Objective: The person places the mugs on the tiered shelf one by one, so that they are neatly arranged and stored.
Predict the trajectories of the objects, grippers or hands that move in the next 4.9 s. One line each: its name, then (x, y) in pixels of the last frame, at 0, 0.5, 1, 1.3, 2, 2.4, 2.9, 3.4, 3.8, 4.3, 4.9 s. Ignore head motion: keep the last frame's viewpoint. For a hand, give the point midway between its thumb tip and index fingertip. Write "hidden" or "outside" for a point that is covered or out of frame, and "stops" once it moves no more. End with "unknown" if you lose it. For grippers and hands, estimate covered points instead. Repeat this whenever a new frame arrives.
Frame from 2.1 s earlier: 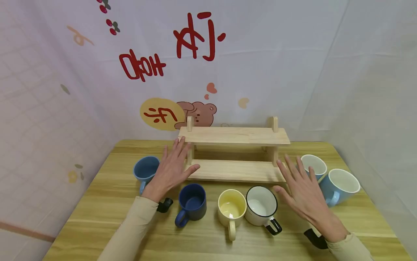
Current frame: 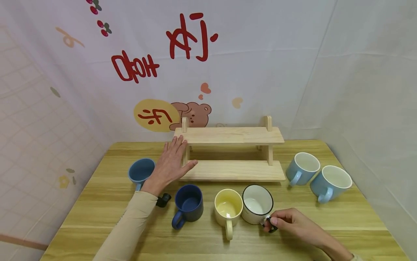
white mug with black rim and handle: (257, 204) (258, 202) (265, 186) (268, 173) (270, 144) (267, 134) (263, 127) (260, 123) stops
right hand: (271, 226) (274, 223) (281, 209) (283, 195) (280, 164) (274, 151) (268, 139) (262, 133) (260, 130) (257, 129) (261, 130)

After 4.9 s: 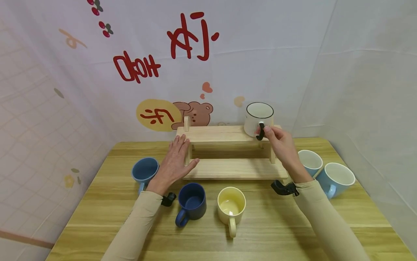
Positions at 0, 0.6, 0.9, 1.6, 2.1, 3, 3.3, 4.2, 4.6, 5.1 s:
yellow mug: (231, 206) (231, 206) (231, 206) (231, 206) (231, 206) (233, 202) (234, 198) (240, 164) (240, 153) (240, 139)
right hand: (263, 129) (275, 151) (274, 172) (255, 215) (241, 229) (236, 230) (241, 222) (248, 189) (247, 176) (245, 160)

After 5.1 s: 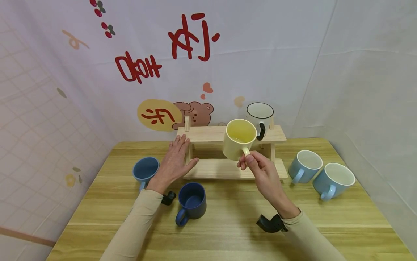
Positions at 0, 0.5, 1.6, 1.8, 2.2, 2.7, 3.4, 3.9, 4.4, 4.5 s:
yellow mug: (240, 139) (238, 130) (232, 122) stops
right hand: (244, 161) (240, 147) (231, 134) (231, 132) (229, 131) (231, 132) (245, 165) (244, 180) (246, 185) (246, 185)

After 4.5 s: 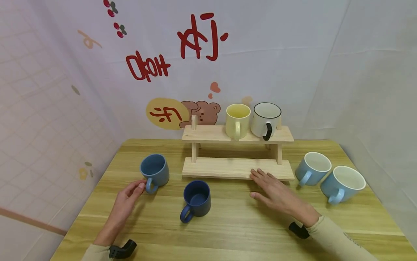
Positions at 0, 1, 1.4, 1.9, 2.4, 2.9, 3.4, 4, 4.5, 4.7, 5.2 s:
medium blue mug: (155, 170) (155, 170) (157, 165) (164, 151) (172, 139) (187, 127) (200, 121) (207, 118) (210, 117) stops
left hand: (143, 184) (152, 187) (155, 182) (163, 173) (174, 160) (188, 146) (202, 135) (210, 131) (213, 131) stops

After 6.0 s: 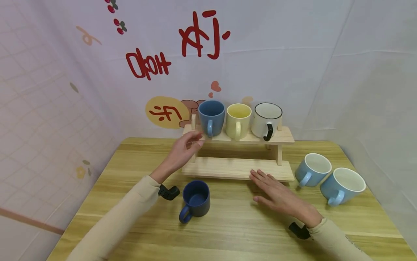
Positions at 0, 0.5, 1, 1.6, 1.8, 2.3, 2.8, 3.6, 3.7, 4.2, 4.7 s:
dark navy mug: (197, 198) (197, 198) (197, 198) (197, 198) (197, 198) (197, 198) (196, 198) (196, 198) (196, 198) (198, 189) (202, 174)
left hand: (201, 138) (187, 152) (173, 172) (166, 195) (169, 200) (177, 208) (183, 214) (185, 220) (185, 220) (188, 210) (196, 193)

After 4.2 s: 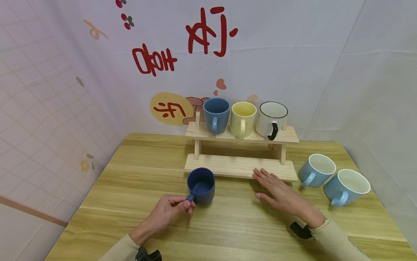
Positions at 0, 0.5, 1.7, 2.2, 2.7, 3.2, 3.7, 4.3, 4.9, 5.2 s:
dark navy mug: (201, 186) (206, 171) (209, 156) stops
left hand: (191, 207) (200, 190) (208, 173) (209, 170) (210, 170) (210, 170) (200, 168) (194, 165) stops

